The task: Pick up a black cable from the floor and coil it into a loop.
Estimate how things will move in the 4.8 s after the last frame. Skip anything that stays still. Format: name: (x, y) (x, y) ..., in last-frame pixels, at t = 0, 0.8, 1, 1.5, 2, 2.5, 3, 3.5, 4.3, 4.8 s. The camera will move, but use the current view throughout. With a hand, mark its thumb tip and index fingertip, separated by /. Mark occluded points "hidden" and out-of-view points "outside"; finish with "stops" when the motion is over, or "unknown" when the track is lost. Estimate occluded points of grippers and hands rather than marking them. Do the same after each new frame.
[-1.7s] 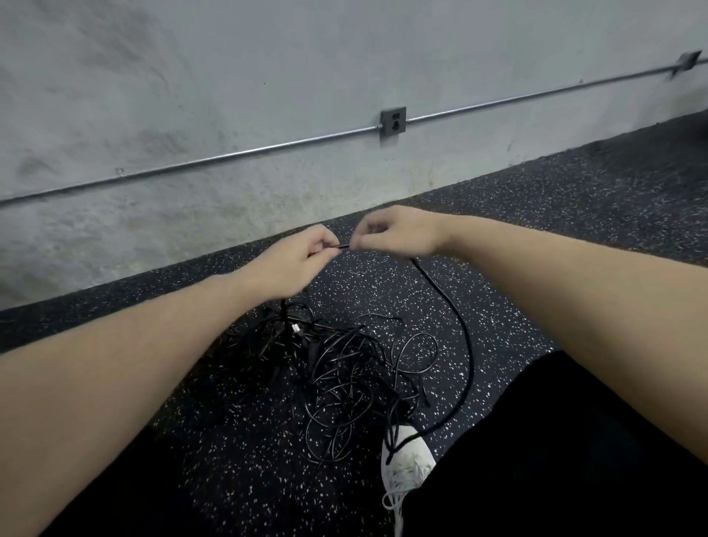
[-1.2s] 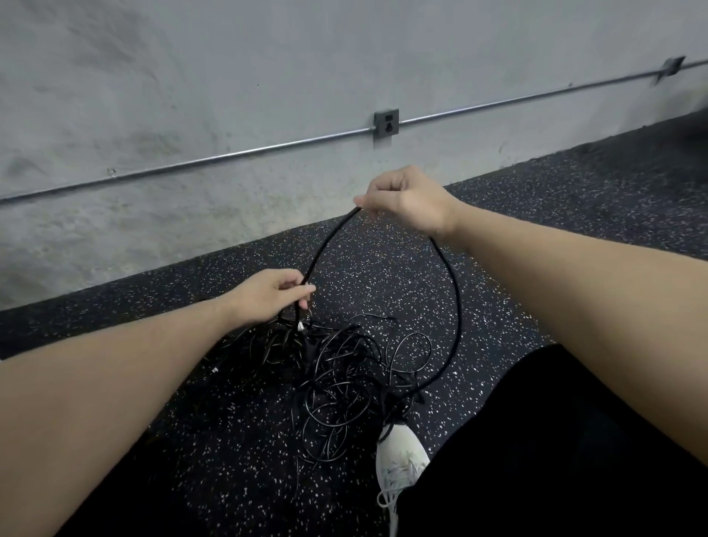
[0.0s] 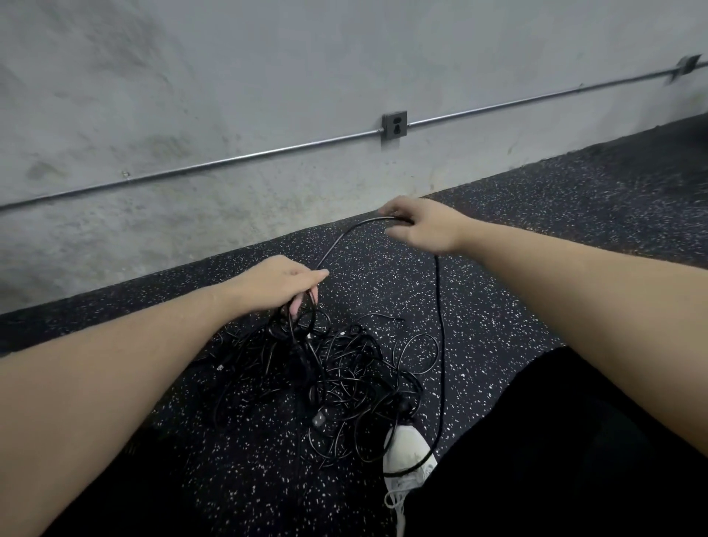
thick black power cable: (437, 271) (305, 263) (290, 269) (243, 280) (209, 288) (226, 287) (245, 277) (247, 266) (255, 266) (252, 251)
left hand: (328, 267)/(319, 302) (277, 249)/(278, 260) (272, 249)/(270, 262) (222, 259)/(221, 266) (204, 251)/(208, 256) (214, 263)/(226, 265) (234, 244)/(242, 248) (228, 239)/(238, 250) (250, 267)/(245, 263) (230, 245)/(237, 240)
right hand: (387, 228)/(379, 218) (324, 255)/(336, 261) (309, 266)/(301, 270) (254, 268)/(246, 274) (208, 281)/(218, 289) (242, 282)/(220, 290) (257, 292)/(250, 290) (264, 330)/(243, 286) (269, 310)/(257, 281) (247, 278)/(267, 282)

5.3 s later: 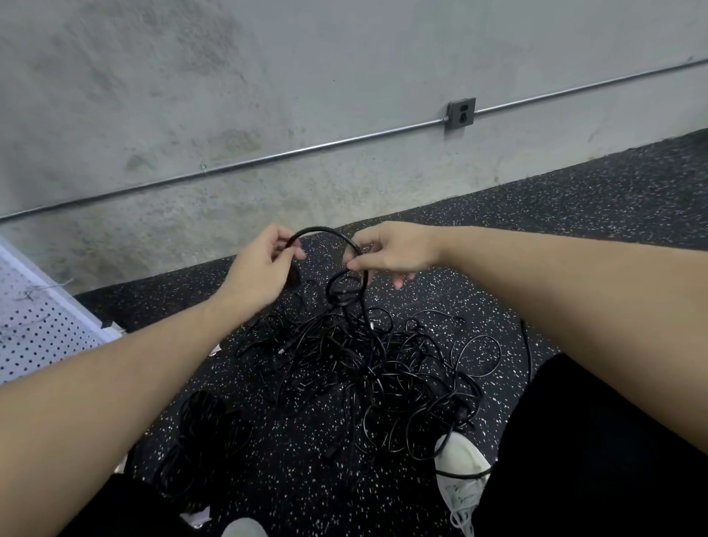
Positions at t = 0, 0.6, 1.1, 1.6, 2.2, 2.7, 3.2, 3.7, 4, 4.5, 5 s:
thick black power cable: (345, 238) (355, 253) (452, 244) (434, 254) (398, 246) (325, 247) (283, 237) (219, 246) (203, 252) (231, 309) (246, 254)
left hand: (294, 249)/(303, 247) (310, 254)/(300, 284) (323, 283)/(317, 295) (331, 238)/(345, 238) (332, 218)/(345, 230) (307, 228)/(310, 261) (277, 239)/(309, 252) (208, 219)/(237, 217) (192, 220)/(221, 217) (189, 235)/(216, 250) (257, 273)/(273, 274)
right hand: (350, 263)/(349, 265) (363, 249)/(368, 253) (387, 201)/(385, 210) (381, 227)/(382, 231) (321, 183)/(344, 199) (306, 172)/(292, 194) (299, 180)/(270, 217) (261, 331)/(266, 311) (241, 334)/(268, 327) (248, 259)/(267, 273) (259, 227)/(278, 248)

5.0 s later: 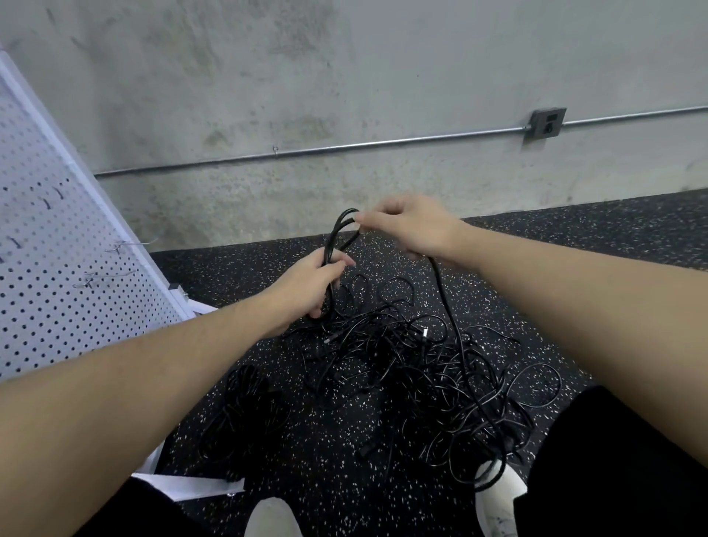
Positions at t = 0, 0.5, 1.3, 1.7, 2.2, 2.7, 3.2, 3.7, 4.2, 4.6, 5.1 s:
thick black power cable: (333, 241) (343, 228) (363, 231) (356, 226) (326, 217) (308, 237) (340, 243) (334, 235) (337, 241) (352, 236) (367, 229)
left hand: (338, 262)/(353, 265) (357, 247)/(370, 251) (391, 245)/(402, 248) (380, 232)/(399, 219) (341, 210)/(359, 190) (328, 220)/(326, 230) (372, 282)/(356, 242) (353, 231)/(361, 236) (351, 242)/(364, 262) (375, 241)/(390, 260) (392, 223)/(413, 242)
right hand: (354, 215)/(369, 239) (385, 189)/(381, 199) (388, 183)/(393, 199) (394, 186)/(363, 209) (343, 295)/(363, 304) (364, 286)/(382, 293) (367, 258)/(388, 257) (384, 237)/(399, 259) (389, 204)/(392, 216) (391, 187)/(382, 213) (388, 169)/(389, 185)

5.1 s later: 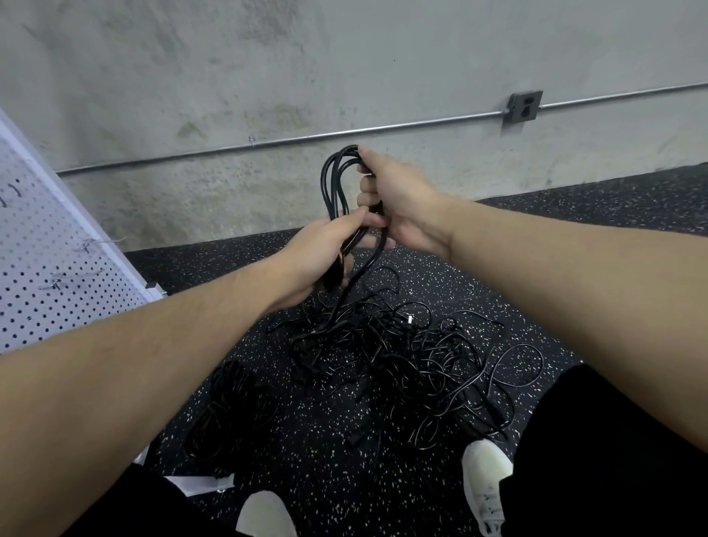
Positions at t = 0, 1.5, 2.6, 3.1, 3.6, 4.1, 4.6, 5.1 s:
thick black power cable: (342, 215) (297, 200) (340, 249) (341, 226) (333, 217) (313, 226) (331, 245) (349, 248)
left hand: (367, 208)/(388, 227) (320, 201)/(340, 178) (355, 282)/(353, 300) (354, 248)/(364, 271) (346, 232)/(345, 245) (322, 234)/(324, 264) (341, 250)/(328, 291) (347, 265)/(324, 291)
right hand: (361, 153)/(363, 169) (319, 290)/(319, 297) (383, 242)/(370, 239) (398, 233)/(372, 231) (376, 267)/(363, 256) (384, 232)/(379, 246) (386, 238)/(386, 234) (422, 182)/(427, 193)

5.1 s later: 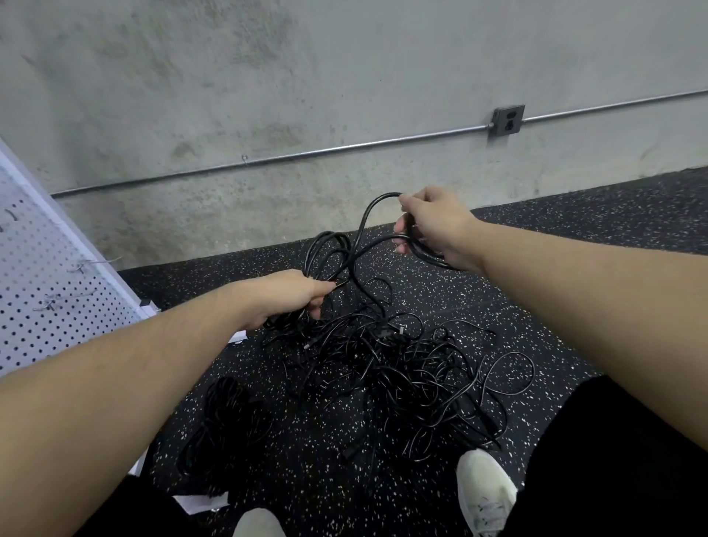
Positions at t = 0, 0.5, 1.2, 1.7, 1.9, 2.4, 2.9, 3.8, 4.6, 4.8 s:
thick black power cable: (334, 264) (313, 253) (304, 252) (324, 255) (305, 255) (339, 264) (323, 242) (324, 234) (293, 239) (296, 235)
left hand: (334, 280)/(310, 306) (326, 254)/(319, 295) (319, 247)/(315, 266) (336, 250)/(324, 270) (313, 253)/(304, 276) (353, 262)/(332, 290) (342, 237)/(339, 264) (334, 226)/(339, 252) (307, 235)/(319, 269) (312, 223)/(328, 262)
right hand: (402, 199)/(408, 209) (394, 258)/(388, 271) (401, 256)/(385, 236) (356, 250)/(361, 242) (381, 212)/(390, 214) (437, 224)/(428, 222) (398, 291)/(363, 278) (395, 251)/(384, 281) (389, 283)/(431, 265) (408, 325)/(420, 301)

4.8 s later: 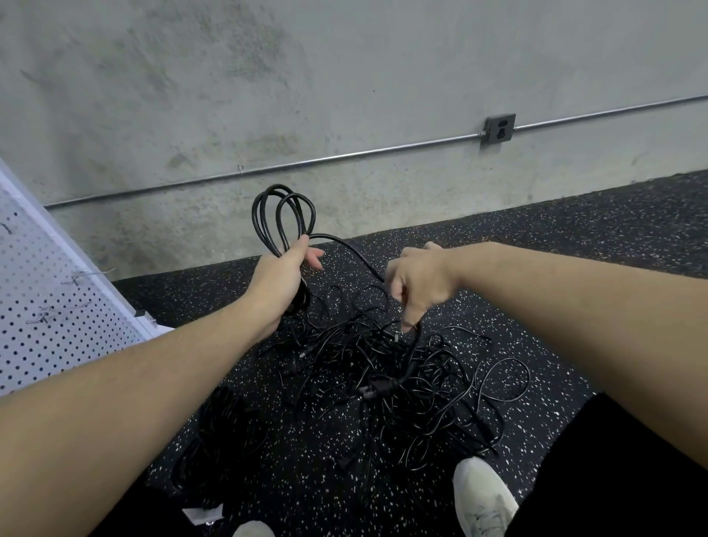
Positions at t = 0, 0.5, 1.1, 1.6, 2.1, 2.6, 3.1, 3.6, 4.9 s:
thick black power cable: (288, 246) (322, 246) (345, 243) (345, 240) (349, 250) (327, 228) (292, 220) (316, 258) (325, 279)
left hand: (304, 233)/(320, 272) (342, 241)/(343, 281) (358, 246)/(348, 278) (365, 259)/(366, 282) (375, 272)/(407, 272) (364, 247)/(387, 233) (322, 219)/(338, 203) (362, 263)/(345, 282) (320, 311)/(344, 318)
right hand: (400, 334)/(412, 310) (362, 258)/(380, 272) (361, 192)/(389, 208) (359, 184)/(359, 181) (360, 187)/(369, 186) (372, 222)/(334, 247) (352, 301)/(367, 307) (348, 280)/(348, 278) (367, 269)/(379, 270)

